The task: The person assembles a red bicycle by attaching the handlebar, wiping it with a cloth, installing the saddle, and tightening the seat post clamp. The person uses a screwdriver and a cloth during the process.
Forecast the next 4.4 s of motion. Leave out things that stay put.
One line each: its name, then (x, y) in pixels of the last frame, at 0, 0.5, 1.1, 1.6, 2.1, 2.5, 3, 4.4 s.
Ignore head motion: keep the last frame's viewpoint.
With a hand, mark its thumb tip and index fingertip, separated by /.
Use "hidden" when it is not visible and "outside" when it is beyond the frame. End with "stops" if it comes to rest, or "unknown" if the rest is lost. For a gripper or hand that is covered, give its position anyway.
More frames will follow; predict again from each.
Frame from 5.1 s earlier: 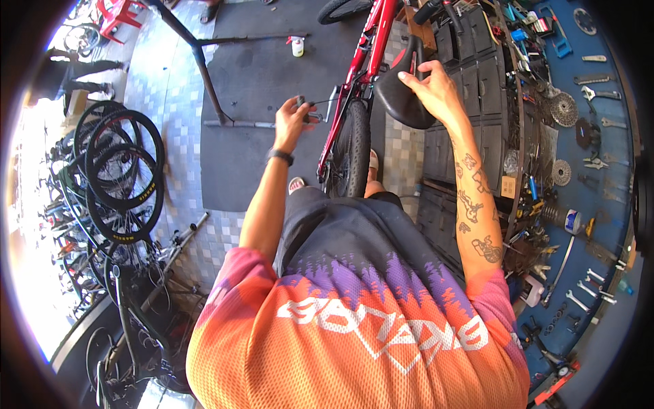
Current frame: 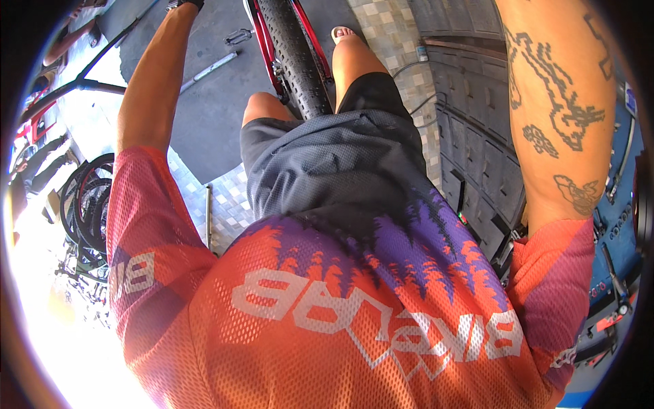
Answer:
dark T-handle hex key: hidden hidden (137, 5) hidden hidden hidden outside hidden
left hand: outside outside outside outside outside outside outside (260, 7)/outside

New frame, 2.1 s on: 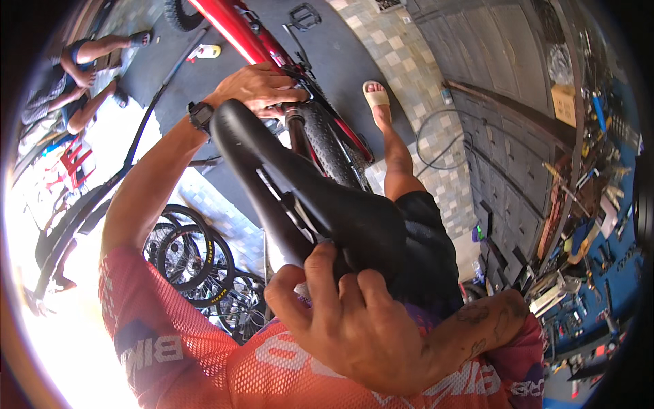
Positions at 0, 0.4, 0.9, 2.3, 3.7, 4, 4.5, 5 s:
red bicycle: (276, 70) (288, 81) (294, 82) (254, 104) (147, 188) (113, 145) (99, 129) (125, 138)
black bicycle saddle: (312, 204) (304, 212) (308, 209) (310, 210) (257, 260) (261, 234) (282, 248) (277, 260)
dark T-handle hex key: hidden hidden (269, 126) hidden (239, 301) (192, 188) (161, 195) (155, 222)
left hand: (283, 114)/(305, 93) (267, 120)/(288, 96) (284, 120)/(276, 100) (297, 133)/(278, 99) (202, 252)/(174, 202) (173, 166)/(196, 101) (139, 159)/(193, 132) (104, 151)/(190, 159)
right hand: (318, 280)/(314, 277) (304, 286)/(299, 282) (306, 291)/(300, 286) (307, 315)/(308, 284) (299, 286)/(281, 284) (299, 278)/(286, 279) (138, 260)/(159, 200) (150, 259)/(146, 203)

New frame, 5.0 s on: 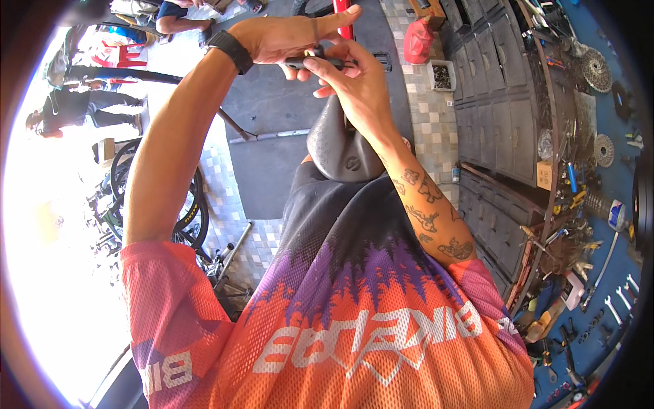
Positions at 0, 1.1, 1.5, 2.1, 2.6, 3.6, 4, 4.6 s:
red bicycle: (344, 22) (356, 84) (356, 83) (366, 70) (368, 71) (358, 74) (357, 78) (360, 79)
black bicycle saddle: (344, 141) (351, 123) (354, 122) (351, 123) (347, 120) (342, 121) (350, 113) (352, 117)
dark T-handle hex key: (312, 61) (382, 113) (383, 115) (558, 125) (577, 142) hidden hidden hidden
dark T-handle hex key: hidden hidden hidden hidden (562, 85) (454, 98) (403, 110) (378, 106)
left hand: (355, 15)/(339, 61) (308, 32)/(313, 50) (310, 32)/(316, 50) (301, 38)/(305, 56) (297, 35)/(300, 59) (299, 36)/(301, 54) (307, 32)/(309, 50) (306, 32)/(305, 48)
right hand: (309, 63)/(320, 50) (377, 116)/(382, 110) (376, 118)/(382, 112) (553, 119)/(558, 119) (576, 147)/(581, 138) (575, 86)/(577, 79) (406, 109)/(413, 103) (379, 108)/(386, 101)

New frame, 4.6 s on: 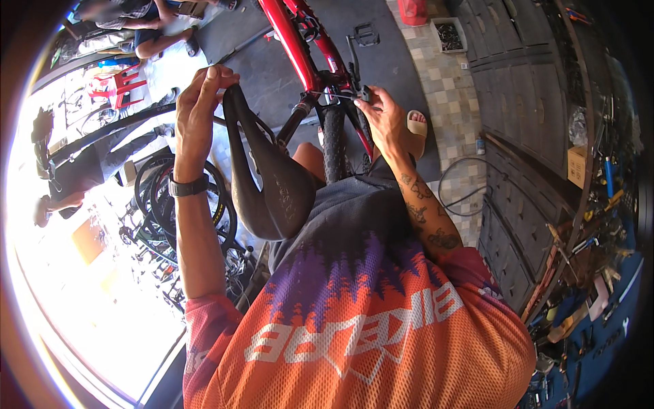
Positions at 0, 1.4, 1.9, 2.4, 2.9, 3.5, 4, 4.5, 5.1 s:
red bicycle: (313, 82) (309, 83) (308, 83) (293, 45) (305, 30) (337, 131) (334, 113) (318, 135) (304, 180)
dark T-handle hex key: (363, 95) (363, 78) (368, 79) (390, 82) (392, 70) (396, 43) hidden hidden hidden
left hand: (211, 68)/(232, 75) (213, 68)/(233, 75) (215, 64)/(238, 71) (275, 116)/(286, 111) (364, 192)/(348, 183) (352, 151)/(334, 134) (358, 152)/(339, 132) (270, 144)/(297, 126) (246, 156)/(258, 143)
right hand: (358, 101)/(366, 90) (363, 78)/(365, 65) (358, 61)/(377, 81) (379, 58)/(387, 83) (375, 52)/(388, 68) (378, 31)/(384, 39) (386, 37)/(386, 35) (385, 40)/(384, 37) (380, 43)/(385, 39)

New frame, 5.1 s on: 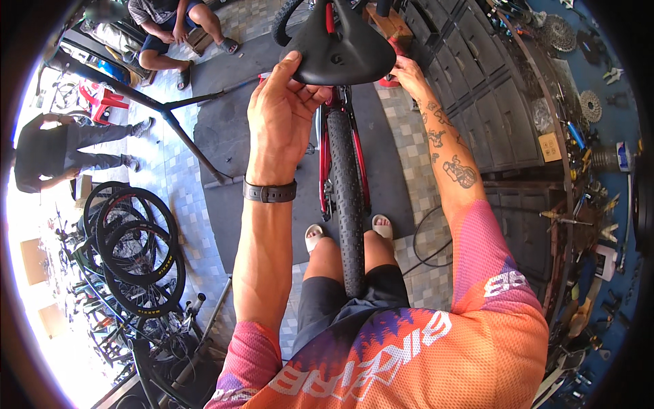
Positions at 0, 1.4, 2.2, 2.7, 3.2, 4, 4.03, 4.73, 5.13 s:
red bicycle: (337, 110) (334, 108) (336, 109) (335, 111) (338, 110) (356, 31) (357, 31) (356, 58) (352, 61)
black bicycle saddle: (337, 46) (336, 46) (338, 46) (339, 49) (342, 48) (338, 56) (334, 61) (281, 76) (273, 80)
dark T-handle hex key: hidden hidden hidden hidden hidden (383, 77) (382, 79) (366, 65) (413, 72)
left hand: (288, 59)/(303, 55) (289, 57)/(305, 57) (291, 55)/(306, 61) (293, 57)/(310, 59) (293, 58)/(311, 61) (258, 90)/(280, 74) (252, 94)/(273, 77) (213, 115)/(235, 100) (213, 117)/(231, 106)
right hand: (381, 65)/(383, 65) (383, 70)/(383, 60) (383, 67)/(383, 60) (384, 69)/(385, 62) (385, 67)/(384, 61) (384, 88)/(382, 63) (383, 89)/(381, 64) (363, 68)/(367, 74) (409, 71)/(409, 78)

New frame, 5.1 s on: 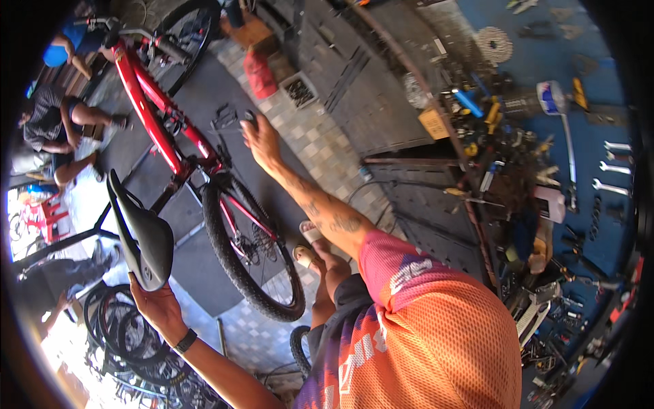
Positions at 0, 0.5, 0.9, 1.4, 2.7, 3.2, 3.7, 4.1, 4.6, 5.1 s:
red bicycle: (184, 166) (189, 158) (192, 145) (191, 160) (192, 176) stops
black bicycle saddle: (141, 235) (146, 230) (136, 232) (141, 246) (159, 240) stops
dark T-handle hex key: (249, 121) (540, 19) outside hidden hidden hidden hidden hidden hidden hidden
blue T-handle torque wrench: (468, 102) (468, 102) (468, 102) (462, 92) (230, 171) (226, 173) (221, 170) (224, 167) (229, 174) (233, 171)
left hand: (130, 280)/(133, 261) (136, 272)/(142, 252) (148, 272)/(138, 273) (136, 295)/(145, 276) (194, 197)/(197, 191) (195, 196)/(199, 192) stops
right hand: (244, 125)/(248, 128) (539, 16)/(541, 7) outside (460, 98)/(463, 85) (241, 176)/(238, 169) (239, 177)/(234, 168) (238, 170)/(227, 165) (230, 170)/(228, 155) (228, 161)/(240, 159) (232, 162)/(237, 172)

